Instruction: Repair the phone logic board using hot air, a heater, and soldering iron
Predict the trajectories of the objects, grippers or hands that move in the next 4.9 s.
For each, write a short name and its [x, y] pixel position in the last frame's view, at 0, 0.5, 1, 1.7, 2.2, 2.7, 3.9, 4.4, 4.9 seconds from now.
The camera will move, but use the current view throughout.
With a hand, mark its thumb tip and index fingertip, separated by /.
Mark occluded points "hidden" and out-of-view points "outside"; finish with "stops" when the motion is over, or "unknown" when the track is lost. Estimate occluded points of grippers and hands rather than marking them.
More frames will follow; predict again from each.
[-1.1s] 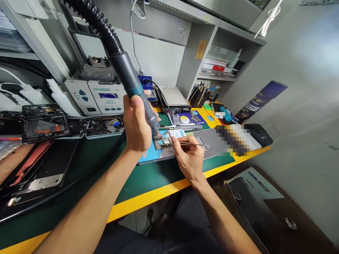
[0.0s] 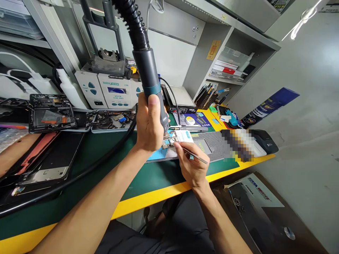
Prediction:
hot air gun handpiece with black hose: [151, 88] [150, 88] [151, 88] [137, 67] hidden hidden outside outside outside
metal tweezers: [192, 153] [193, 153] [210, 148] [182, 122] [248, 138] [241, 139] [282, 69] [262, 96] [259, 98]
phone logic board: [169, 142] [169, 142] [169, 142] [172, 141] [225, 137] [214, 146] [255, 51] [229, 78] [231, 76]
left hand: [152, 95]/[162, 98] [152, 95]/[161, 99] [152, 95]/[161, 98] [140, 80]/[144, 79] unknown
right hand: [177, 146]/[176, 146] [179, 145]/[178, 145] [210, 134]/[198, 150] [179, 137]/[186, 139] [237, 136]/[228, 136] [233, 140]/[217, 140] [278, 52]/[257, 58] [258, 75]/[238, 80] [255, 76]/[235, 84]

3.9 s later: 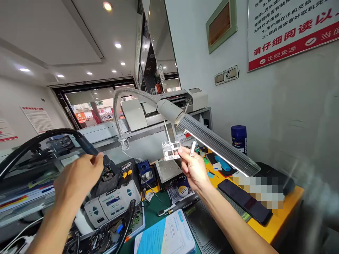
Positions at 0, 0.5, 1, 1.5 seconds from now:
hot air gun handpiece with black hose: [95, 155] [107, 152] stops
metal tweezers: [193, 150] [199, 164] [198, 167] [210, 167]
phone logic board: [172, 150] [174, 162] [174, 161] [173, 158]
left hand: [112, 154]/[104, 164] [171, 176]/[168, 162] [162, 152]/[177, 152] [163, 149]/[177, 149]
right hand: [180, 149]/[178, 149] [183, 160]/[180, 160] [182, 161]/[180, 164] [217, 158]/[198, 164]

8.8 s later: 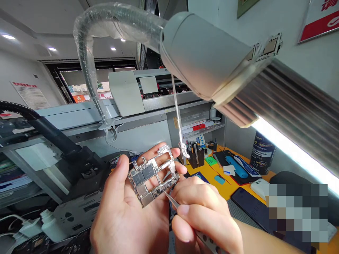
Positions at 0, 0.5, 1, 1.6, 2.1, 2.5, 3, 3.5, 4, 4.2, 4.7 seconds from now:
metal tweezers: [193, 227] [195, 228] [198, 227] [200, 227] [191, 205] [190, 201] [198, 223] [209, 250] stops
phone logic board: hidden hidden hidden [155, 175] [136, 196] [122, 211] [106, 228] [124, 232] [121, 227] [123, 225] [125, 230]
white and grey toothbrush: hidden hidden hidden hidden [176, 228] [176, 228] [176, 228] [176, 228] [177, 232] [181, 236] outside

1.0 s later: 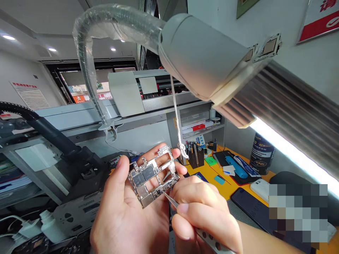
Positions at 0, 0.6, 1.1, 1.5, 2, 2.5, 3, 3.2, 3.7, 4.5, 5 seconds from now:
metal tweezers: [196, 227] hidden [190, 205] [189, 201] [198, 224] [208, 251] stops
phone logic board: hidden [154, 176] [136, 196] [122, 211] [105, 229] [124, 233] [120, 228] [122, 226] [124, 231] [125, 228] [128, 226]
white and grey toothbrush: hidden hidden [175, 229] [175, 229] [175, 229] [175, 229] [176, 232] [180, 237] outside outside outside

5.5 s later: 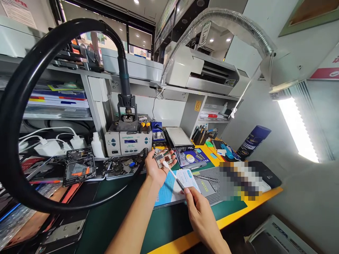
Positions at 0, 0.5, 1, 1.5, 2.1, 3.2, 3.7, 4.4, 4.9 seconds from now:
white and grey toothbrush: [177, 181] [180, 182] [187, 177] [185, 176] [183, 173] [177, 171] [182, 170] [181, 173] [182, 174]
right hand: [186, 188]/[183, 199] [189, 188]/[187, 200] [191, 186]/[190, 199] [189, 184]/[190, 193] [185, 182]/[184, 187] [181, 179]/[181, 180] [185, 179]/[186, 180] [187, 181]/[187, 183] [186, 181]/[187, 184]

